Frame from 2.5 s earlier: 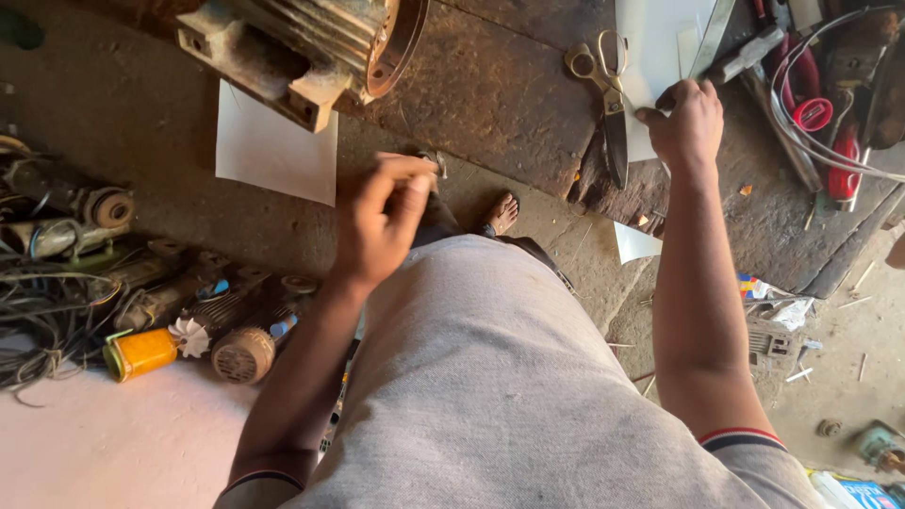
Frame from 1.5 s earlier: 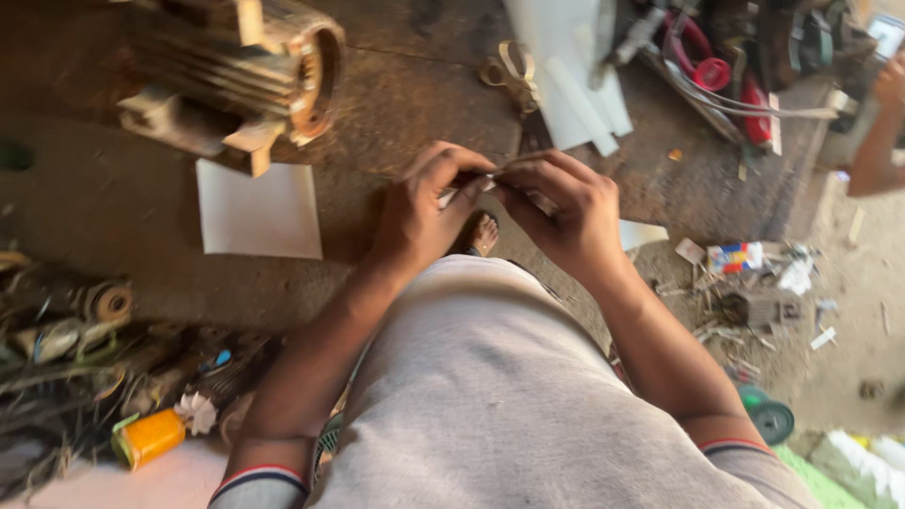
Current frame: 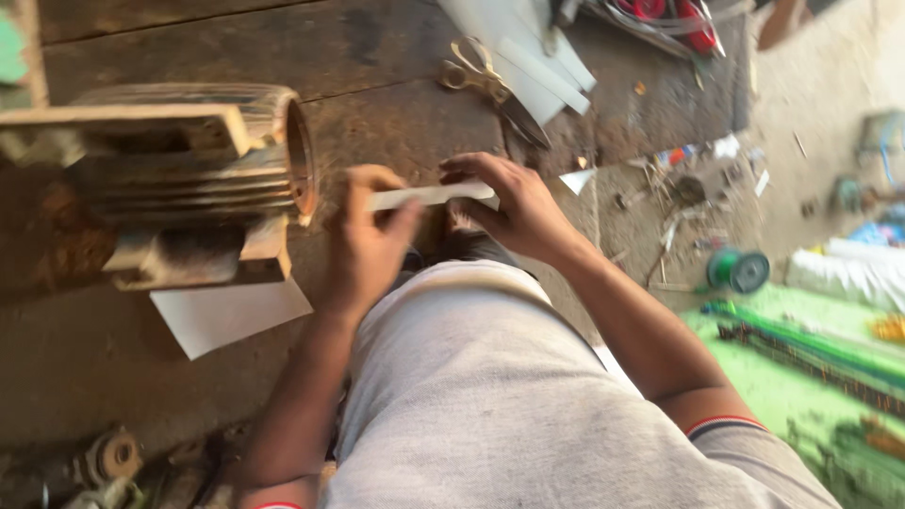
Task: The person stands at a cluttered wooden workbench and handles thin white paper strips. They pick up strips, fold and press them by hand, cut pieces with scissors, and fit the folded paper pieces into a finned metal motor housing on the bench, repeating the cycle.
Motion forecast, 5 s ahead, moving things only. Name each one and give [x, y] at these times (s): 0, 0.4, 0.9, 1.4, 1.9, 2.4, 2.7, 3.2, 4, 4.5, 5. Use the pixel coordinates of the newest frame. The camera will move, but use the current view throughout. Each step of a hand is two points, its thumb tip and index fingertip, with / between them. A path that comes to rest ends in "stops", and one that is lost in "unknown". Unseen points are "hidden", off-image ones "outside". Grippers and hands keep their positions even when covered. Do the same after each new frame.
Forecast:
white paper strip: [428, 195] [453, 200] [435, 201] [429, 204] [441, 209] [456, 201] [462, 163] [359, 131] [298, 135] [271, 122] [292, 87]
brass-handled scissors: [495, 88] [495, 88] [495, 88] [495, 88] [495, 88] [495, 88] [495, 88] [444, 87] [370, 79] [350, 68] [377, 89]
left hand: [422, 204]/[397, 182] [451, 207]/[450, 190] [437, 198]/[437, 186] [427, 203]/[426, 193] [433, 205]/[434, 199] [450, 200]/[447, 194] [450, 157]/[451, 161] [419, 144]/[419, 127] [360, 136]/[361, 121] [337, 106]/[342, 92] [369, 134]/[375, 139]
right hand: [460, 202]/[458, 171] [461, 207]/[466, 196] [450, 221]/[446, 200] [442, 223]/[440, 203] [443, 219]/[447, 203] [466, 207]/[467, 194] [475, 171]/[475, 163] [448, 102]/[449, 84] [370, 90]/[365, 71] [338, 72]/[330, 51] [335, 83]/[344, 103]

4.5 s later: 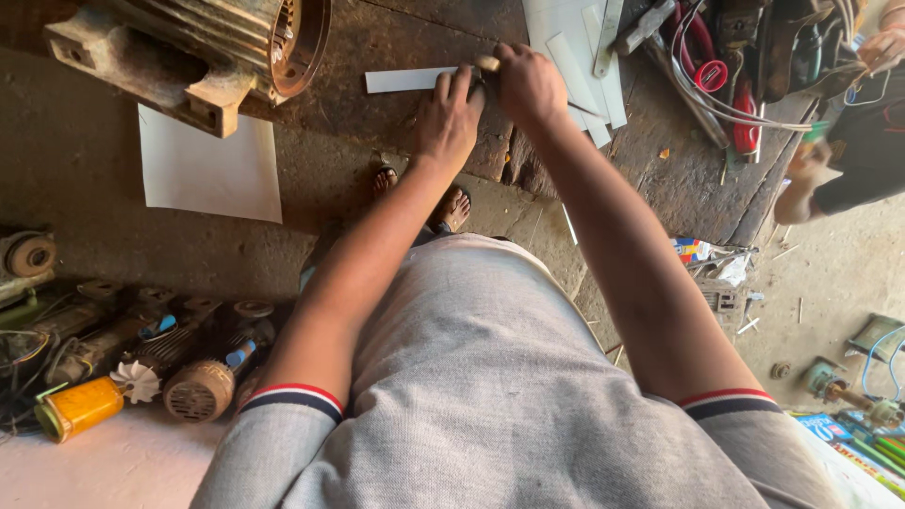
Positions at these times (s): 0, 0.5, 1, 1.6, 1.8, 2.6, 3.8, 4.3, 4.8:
white paper strip: [416, 79] [467, 71] [510, 135] [436, 86] [436, 89] [426, 93] [367, 88] [417, 123] [420, 107]
brass-handled scissors: [503, 71] [522, 102] [562, 114] [527, 103] [511, 123] [503, 108] [544, 105] stops
left hand: [476, 95]/[484, 86] [503, 137]/[505, 143] [499, 98]/[496, 96] [487, 136]/[488, 123] [474, 150]/[483, 129] [480, 128]/[485, 120] [295, 102]/[292, 85] [256, 125]/[251, 109] [265, 120]/[262, 107]
right hand: [491, 68]/[494, 49] [491, 80]/[486, 98] [519, 111]/[521, 97] [511, 108]/[527, 98] [509, 127]/[515, 110] [511, 99]/[510, 83] [352, 94]/[352, 65] [338, 79]/[334, 55] [329, 74]/[329, 46]

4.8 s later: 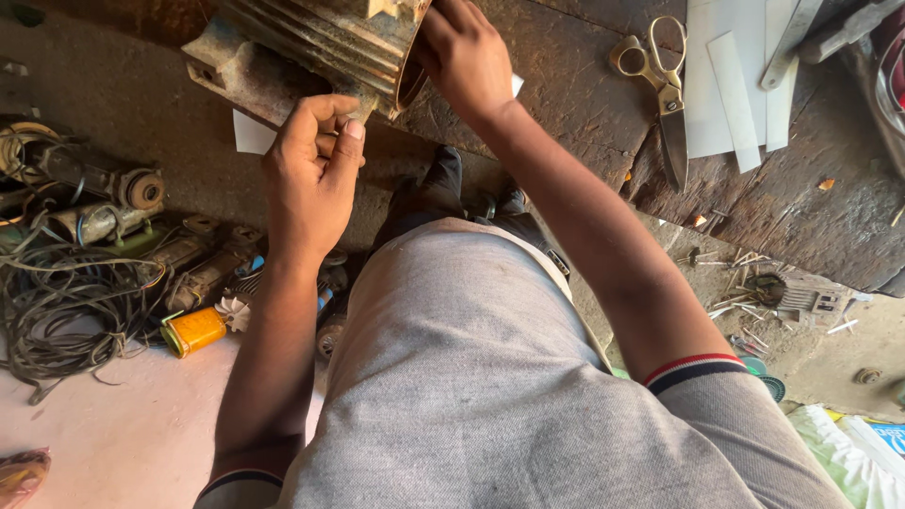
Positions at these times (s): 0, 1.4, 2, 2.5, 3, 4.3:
finned metal motor housing: [314, 49] [316, 66] [364, 43] [466, 33] outside [380, 1]
left hand: [357, 123]/[353, 106] [305, 186]/[302, 172] [153, 42]/[155, 29] outside outside outside
right hand: [418, 43]/[422, 11] [426, 43]/[431, 29] [504, 69]/[511, 53] [561, 99]/[570, 87] [524, 88]/[536, 64] [569, 95]/[575, 79]

